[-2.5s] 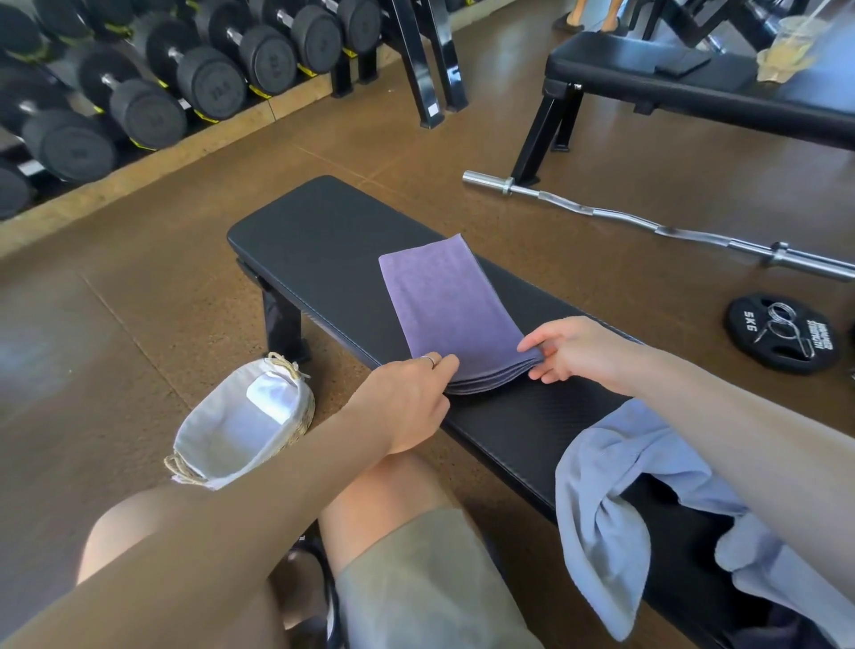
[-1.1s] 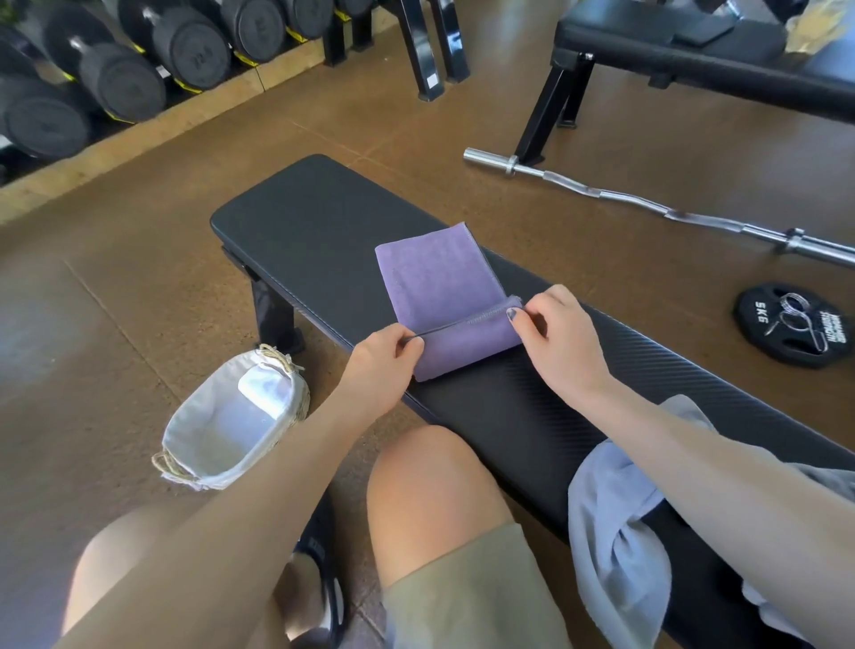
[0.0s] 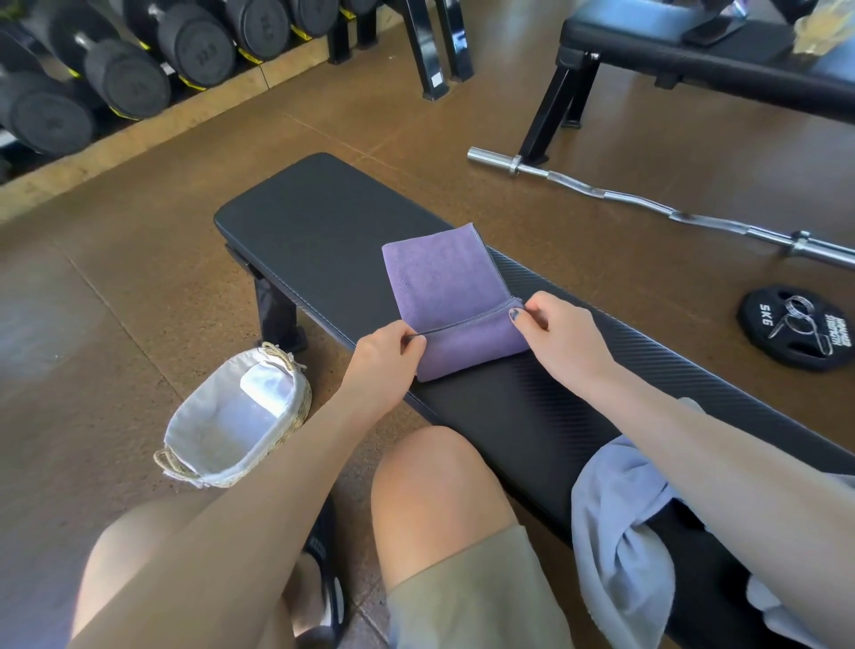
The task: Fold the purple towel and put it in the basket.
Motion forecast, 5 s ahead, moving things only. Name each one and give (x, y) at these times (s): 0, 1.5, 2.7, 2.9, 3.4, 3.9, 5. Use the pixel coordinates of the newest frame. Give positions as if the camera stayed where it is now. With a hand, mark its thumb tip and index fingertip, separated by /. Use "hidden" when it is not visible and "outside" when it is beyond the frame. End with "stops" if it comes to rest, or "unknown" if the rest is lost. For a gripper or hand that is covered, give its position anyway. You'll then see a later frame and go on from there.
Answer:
purple towel: (453, 304) (451, 296) (446, 280) (444, 278) (446, 277) (438, 263) (441, 287)
left hand: (412, 333)/(414, 347) (449, 378)/(454, 361) (405, 302)/(408, 297) (405, 298)/(407, 297) (402, 315)/(425, 291) (426, 326)/(440, 298) (405, 327)/(421, 308)
right hand: (518, 308)/(526, 326) (525, 344)/(507, 333) (495, 288)/(511, 311) (494, 285)/(514, 309) (499, 289)/(501, 267) (468, 324)/(458, 288) (502, 313)/(480, 298)

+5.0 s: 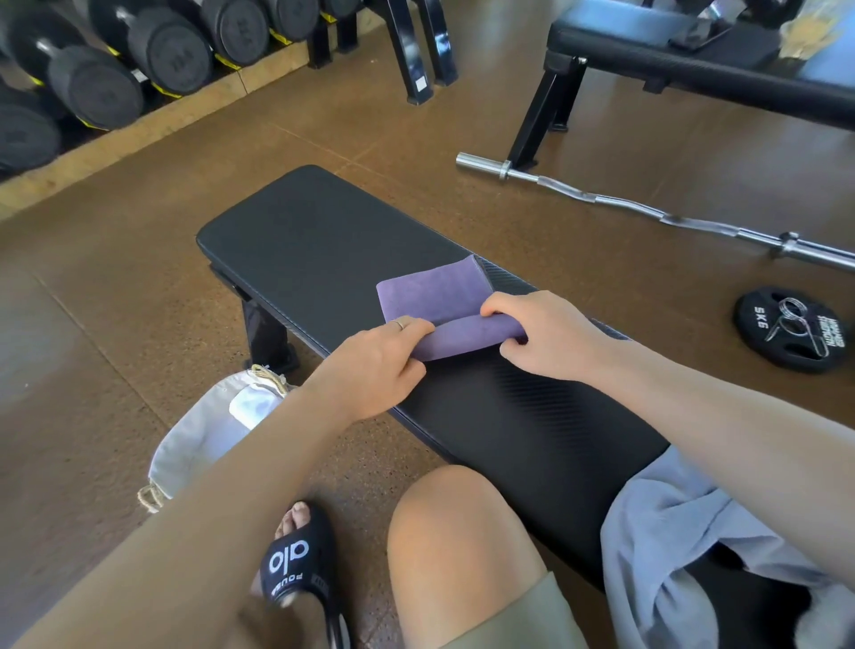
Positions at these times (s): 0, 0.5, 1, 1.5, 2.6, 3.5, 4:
purple towel: (448, 310) (443, 309) (439, 305) (438, 304) (425, 295) (403, 350) (365, 396)
left hand: (411, 356)/(426, 334) (396, 320)/(402, 316) (386, 298)/(387, 302) (389, 298)/(381, 300) (394, 306)/(389, 297) (377, 338)/(352, 357) (371, 363)/(357, 380)
right hand: (513, 336)/(488, 321) (487, 317)/(489, 300) (481, 280)/(493, 287) (478, 279)/(492, 266) (450, 283)/(464, 293) (424, 331)/(465, 358) (380, 385)/(417, 422)

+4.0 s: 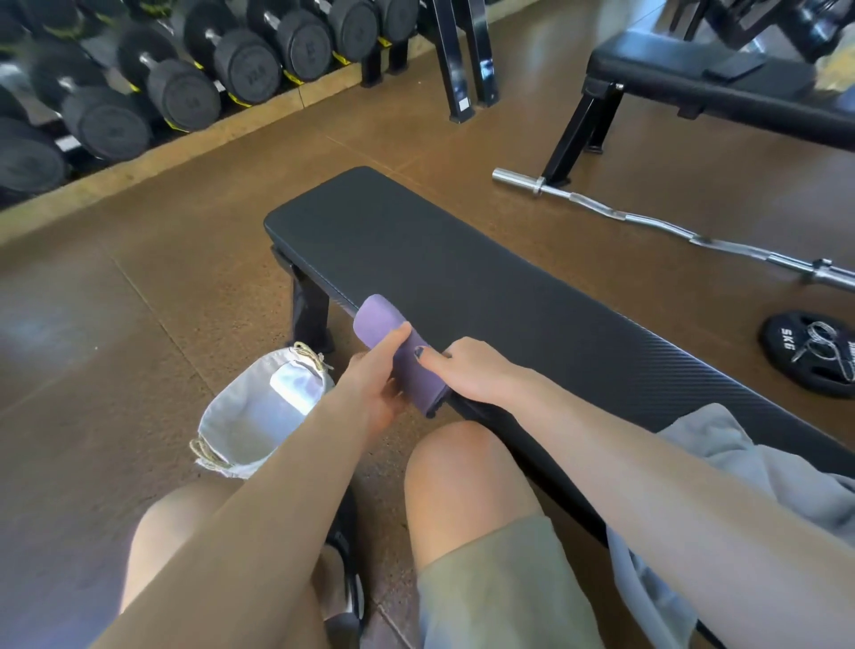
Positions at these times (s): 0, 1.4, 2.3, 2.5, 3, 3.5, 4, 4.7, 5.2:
purple towel: (405, 355) (228, 406) (270, 405) (271, 410) (272, 416) (277, 415) (272, 410) (272, 407) (276, 414)
left hand: (414, 324)/(397, 346) (217, 370)/(215, 375) (264, 378)/(253, 403) (270, 383)/(255, 408) (270, 388)/(254, 416) (273, 385)/(247, 411) (267, 400)/(249, 413) (266, 408)/(268, 403) (266, 403)/(275, 395)
right hand: (419, 345)/(449, 381) (252, 419)/(260, 423) (277, 412)/(293, 410) (280, 417)/(284, 403) (280, 423)/(284, 412) (283, 420)/(276, 395) (280, 420)/(275, 400) (278, 422)/(276, 400) (284, 418)/(279, 400)

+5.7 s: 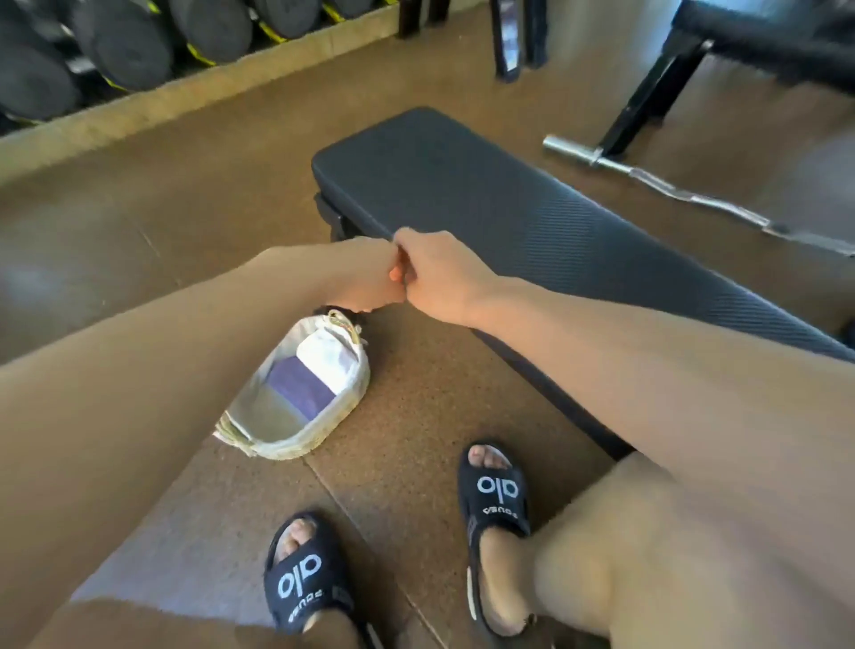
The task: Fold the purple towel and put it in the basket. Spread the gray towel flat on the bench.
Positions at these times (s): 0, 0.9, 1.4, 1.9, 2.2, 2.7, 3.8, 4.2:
gray towel: hidden outside outside (829, 425) (787, 427) (761, 378) (633, 291) (784, 71)
left hand: (395, 280)/(385, 296) outside outside (841, 357)/(854, 267) (808, 253)/(786, 253) (787, 177)/(760, 171) (457, 143)/(455, 145) outside
right hand: (407, 270)/(399, 266) outside outside outside/(762, 295) (832, 282)/(793, 266) outside/(848, 246) outside/(851, 199) outside

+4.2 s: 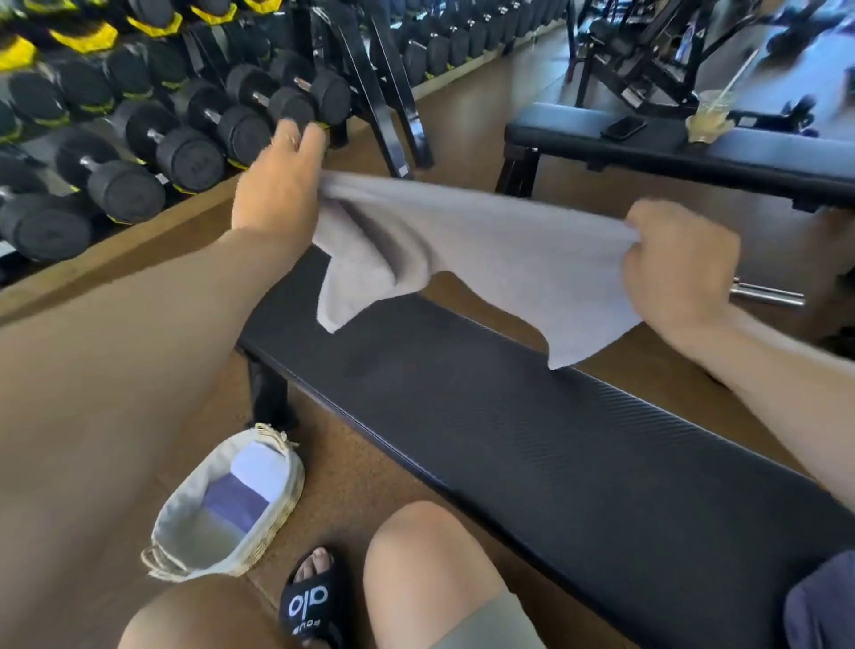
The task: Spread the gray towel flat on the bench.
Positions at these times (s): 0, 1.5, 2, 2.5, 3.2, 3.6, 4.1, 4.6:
gray towel: (474, 248) (451, 414) (464, 412) (460, 407) (425, 379) (417, 383) (423, 379) (411, 376)
left hand: (284, 190)/(309, 151) (304, 353)/(264, 344) (325, 370)/(302, 382) (293, 350)/(292, 357) (240, 311)/(243, 319) (231, 314)/(227, 317) (297, 307)/(283, 286) (309, 310)/(285, 295)
right hand: (655, 241)/(640, 241) (347, 291)/(363, 303) (378, 329)/(379, 317) (375, 303)/(378, 293) (365, 240)/(375, 243) (361, 239)/(382, 251) (345, 268)/(347, 272) (325, 266)/(319, 254)

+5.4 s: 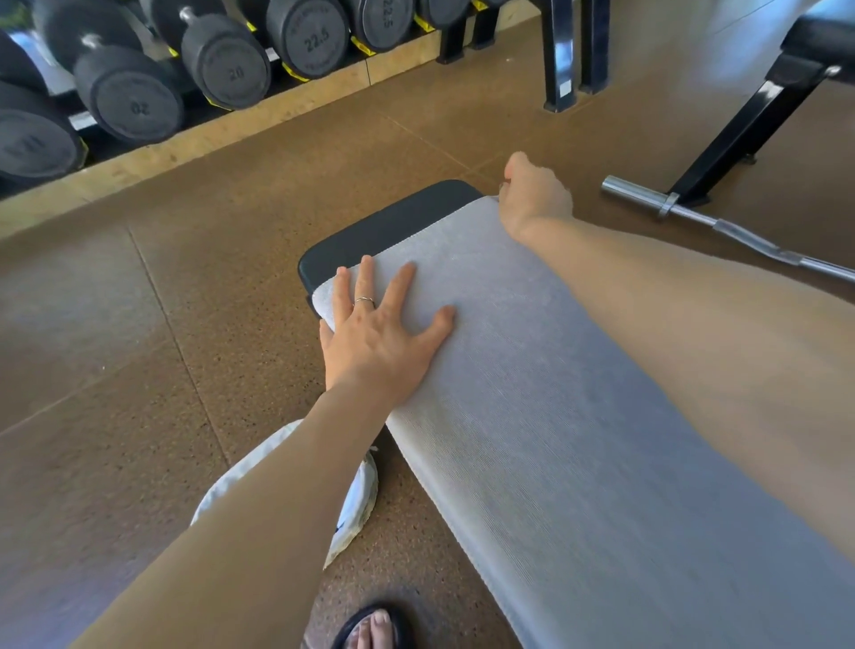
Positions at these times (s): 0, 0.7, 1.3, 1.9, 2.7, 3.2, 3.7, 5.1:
gray towel: (588, 448) (651, 514) outside outside (646, 543) (685, 553) (741, 646) outside
left hand: (450, 306)/(409, 265) (672, 511)/(608, 413) outside outside (679, 587)/(606, 443) (701, 608)/(617, 455) outside outside
right hand: (518, 183)/(515, 178) (727, 432)/(703, 393) outside outside (579, 358)/(583, 321) outside outside outside

